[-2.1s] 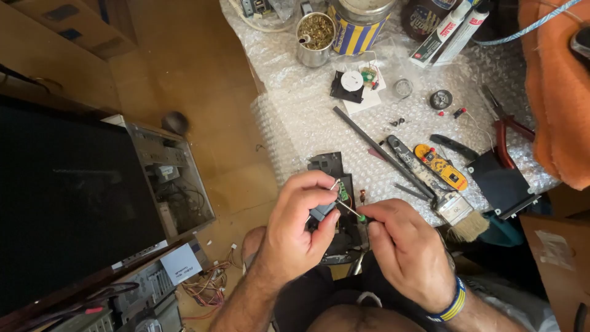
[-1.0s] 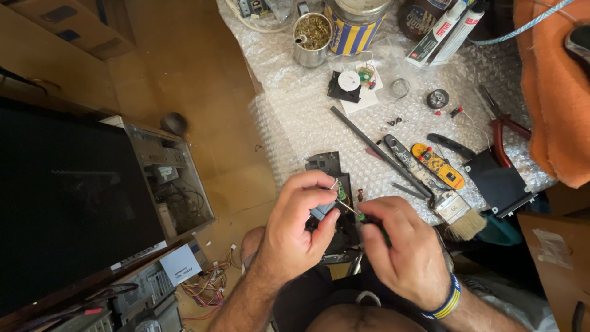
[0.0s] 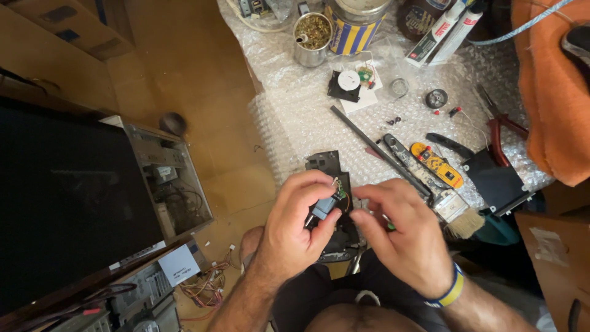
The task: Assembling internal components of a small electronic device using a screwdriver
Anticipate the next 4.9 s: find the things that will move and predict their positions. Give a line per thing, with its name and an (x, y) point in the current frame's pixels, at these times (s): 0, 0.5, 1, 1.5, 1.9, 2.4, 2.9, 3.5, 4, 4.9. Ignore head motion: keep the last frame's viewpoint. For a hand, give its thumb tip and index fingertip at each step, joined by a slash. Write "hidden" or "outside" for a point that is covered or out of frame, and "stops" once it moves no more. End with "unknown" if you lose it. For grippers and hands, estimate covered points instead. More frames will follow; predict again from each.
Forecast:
green and black screwdriver: (388, 225) (375, 216) (367, 211) (354, 232) (373, 212) (373, 211) (376, 205) (385, 211) (378, 208) (376, 163)
small black motor gearbox with axle: (323, 207) (328, 209) (328, 209) (325, 209) (324, 210) (327, 211) (325, 207) (330, 205) (339, 201) (315, 168)
left hand: (337, 208)/(331, 188) (340, 211)/(334, 194) (342, 216)/(329, 194) (343, 238)/(324, 197) (344, 234)/(321, 195) (347, 235)/(327, 197) (345, 228)/(325, 194) (343, 215)/(330, 201) (335, 209)/(329, 212) (319, 171)/(306, 161)
right hand: (355, 213)/(355, 191) (352, 203)/(351, 202) (349, 202)/(351, 203) (344, 204)/(344, 199) (341, 205)/(342, 195) (347, 201)/(348, 200) (346, 199)/(347, 196) (352, 204)/(352, 201) (350, 204)/(352, 201) (356, 166)/(348, 148)

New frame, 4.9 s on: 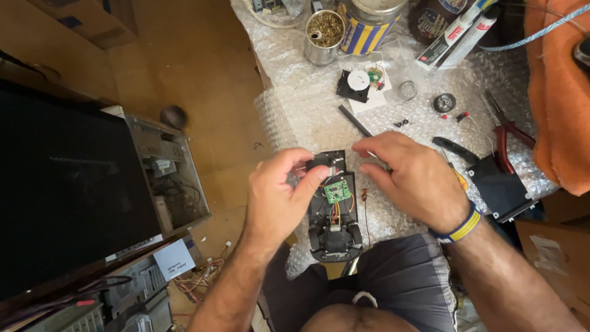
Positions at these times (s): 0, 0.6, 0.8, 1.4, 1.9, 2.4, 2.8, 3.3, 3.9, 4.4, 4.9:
green and black screwdriver: (384, 164) (405, 183) (401, 181) (364, 157) (356, 155) (356, 156) (355, 159) (367, 166) (370, 166) (381, 217) (390, 264)
black toy car chassis with circuit board: (333, 207) (333, 207) (333, 207) (333, 207) (333, 207) (333, 207) (333, 207) (333, 207) (336, 202) (345, 195) (353, 194)
small black motor gearbox with axle: (323, 167) (324, 166) (327, 165) (328, 162) (331, 161) (329, 159) (326, 161) (329, 161) (334, 163) (340, 161) (344, 158)
left hand: (327, 170)/(314, 159) (318, 173)/(316, 159) (330, 164)/(325, 155) (325, 155)/(324, 154) (325, 153)/(321, 155) (323, 156)/(321, 153) (317, 159)/(321, 152) (314, 165)/(322, 150) (334, 173)/(335, 156) (339, 171)/(341, 154) (341, 160)/(342, 139)
right hand: (363, 167)/(356, 148) (390, 185)/(390, 168) (386, 183)/(386, 165) (356, 166)/(347, 145) (349, 162)/(345, 155) (346, 161)/(347, 157) (345, 162)/(344, 155) (350, 160)/(347, 156) (367, 168)/(362, 157) (385, 221)/(380, 203) (366, 264)/(368, 260)

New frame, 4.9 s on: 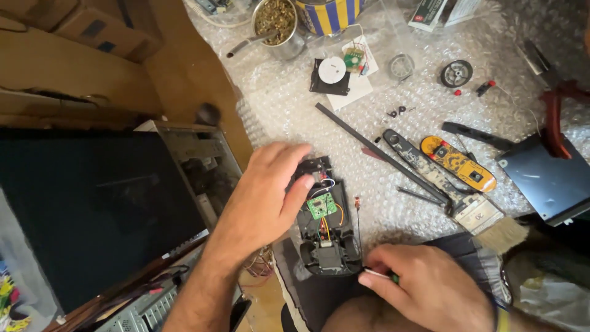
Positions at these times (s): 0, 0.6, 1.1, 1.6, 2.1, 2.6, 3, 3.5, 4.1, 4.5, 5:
green and black screwdriver: (393, 278) (387, 271) (394, 272) (434, 305) (426, 290) (423, 290) (424, 287) (417, 276) (419, 267) (420, 265) (405, 297)
black toy car chassis with circuit board: (324, 216) (315, 222) (323, 236) (335, 266) (343, 260) (341, 267) (345, 272) (336, 265) (288, 252) (289, 252) (295, 262)
small black motor gearbox with axle: (313, 173) (297, 184) (292, 229) (347, 281) (349, 276) (343, 279) (348, 284) (339, 274) (286, 262) (286, 262) (292, 276)
left hand: (308, 178)/(311, 150) (309, 197)/(299, 173) (315, 252)/(301, 213) (358, 301)/(327, 273) (354, 291)/(335, 262) (349, 302)/(328, 268) (359, 306)/(335, 274) (344, 302)/(324, 262) (310, 268)/(277, 237) (313, 267)/(278, 238) (315, 278)/(283, 252)
right hand: (362, 280)/(370, 271) (360, 270)/(364, 276) (367, 273)/(363, 272) (384, 285)/(383, 267) (375, 270)/(380, 258) (369, 274)/(374, 260) (376, 276)/(378, 261) (371, 264)/(369, 247) (420, 291)/(391, 235) (420, 281)/(430, 250) (408, 313)/(415, 297)

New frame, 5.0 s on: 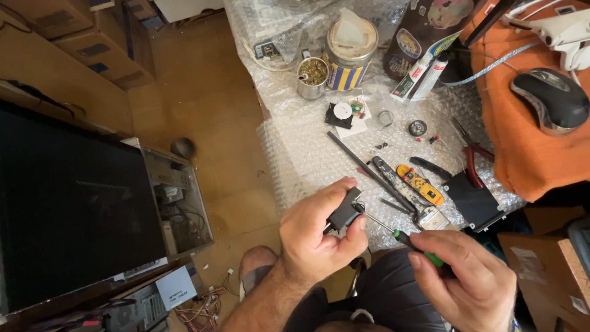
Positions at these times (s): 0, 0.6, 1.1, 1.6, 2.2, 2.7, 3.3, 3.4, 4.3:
green and black screwdriver: (410, 243) (432, 248) (418, 203) (400, 182) (401, 174) (404, 179) (403, 180) (403, 181) (410, 191)
black toy car chassis with circuit board: (338, 214) (351, 214) (370, 189) (362, 183) (363, 182) (363, 182) (359, 183) (359, 182) (361, 191)
small black motor gearbox with axle: (346, 212) (356, 218) (374, 199) (368, 184) stops
left hand: (361, 215)/(345, 191) (370, 220)/(352, 197) (378, 205)/(371, 179) (358, 211)/(364, 160) (370, 220)/(366, 159) (366, 214)/(368, 160) (384, 205)/(367, 154) (382, 198)/(370, 152) (378, 203)/(370, 149)
right hand: (413, 254)/(417, 240) (428, 258)/(434, 238) (385, 204)/(387, 196) (383, 184)/(378, 178) (387, 177)/(382, 173) (387, 181)/(382, 177) (388, 182)/(385, 178) (387, 184)/(384, 177) (419, 197)/(412, 183)

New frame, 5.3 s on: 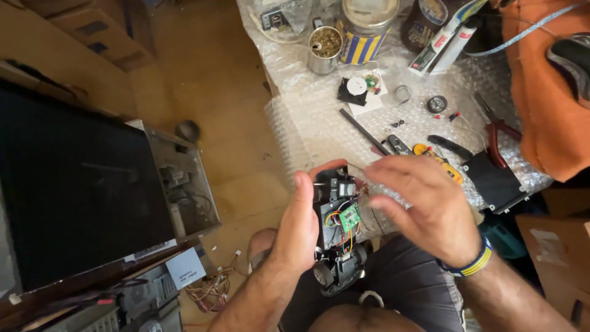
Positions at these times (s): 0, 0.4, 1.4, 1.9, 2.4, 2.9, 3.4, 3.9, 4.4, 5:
green and black screwdriver: (361, 170) (372, 175) (399, 187) stops
black toy car chassis with circuit board: (338, 229) (341, 238) (341, 239) (345, 241) (336, 229) (340, 215) (362, 209) (366, 229) (381, 217) (400, 219)
small black motor gearbox with axle: (336, 190) (342, 200) (351, 212) (365, 231) (349, 239) (356, 228) (374, 228) (382, 247) (390, 236) (401, 238)
red-handled needle-nose pliers: (493, 126) (493, 126) (493, 126) (493, 126) (493, 126) (493, 126) (493, 122) (497, 141) (460, 239) (451, 264)
left hand: (298, 175)/(344, 164) (316, 184)/(354, 171) (311, 181)/(357, 177) (359, 226)/(353, 185) (357, 245)/(347, 188) (371, 237)/(349, 176) (391, 225)/(365, 168) (400, 241)/(379, 184) (403, 237)/(387, 175) (398, 246)/(402, 195)
right hand: (370, 203)/(369, 172) (351, 208)/(348, 177) (363, 224)/(365, 200) (375, 250)/(367, 242) (362, 253)/(366, 241) (428, 208)/(438, 187) (482, 146)/(507, 149) (486, 151)/(512, 155) (488, 265)/(458, 278) (464, 283)/(449, 306)

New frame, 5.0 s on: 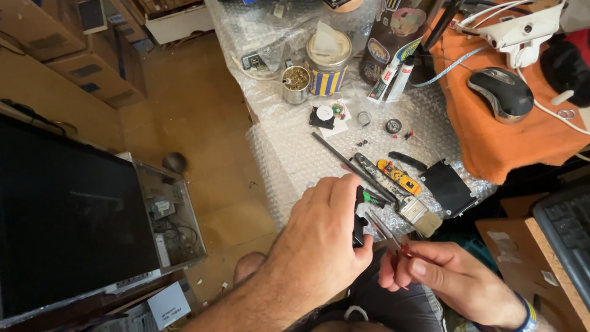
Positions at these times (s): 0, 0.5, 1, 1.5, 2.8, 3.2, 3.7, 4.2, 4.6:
black toy car chassis with circuit board: (359, 214) (363, 218) (364, 218) (364, 219) (363, 222) (364, 223) (359, 224) (337, 244) (342, 282)
small black motor gearbox with axle: (360, 230) (364, 232) (365, 233) (365, 234) (366, 238) (366, 239) (361, 240) (357, 259) (323, 277)
red-handled needle-nose pliers: (403, 249) (401, 245) (399, 245) (399, 246) (398, 251) (397, 252) (399, 255) (425, 266) (441, 179)
left hand: (360, 239)/(358, 193) (365, 240)/(362, 188) (366, 242)/(361, 195) (367, 244)/(360, 193) (367, 246)/(361, 191) (367, 246)/(362, 191) (369, 244)/(358, 191) (379, 264)/(349, 203) (340, 294)/(323, 216)
right hand: (412, 262)/(406, 287) (411, 257)/(389, 281) (408, 257)/(386, 283) (409, 256)/(410, 285) (409, 263)/(398, 288) (411, 264)/(412, 293) (408, 267)/(400, 294) (422, 290)/(411, 296) (439, 195)/(440, 193)

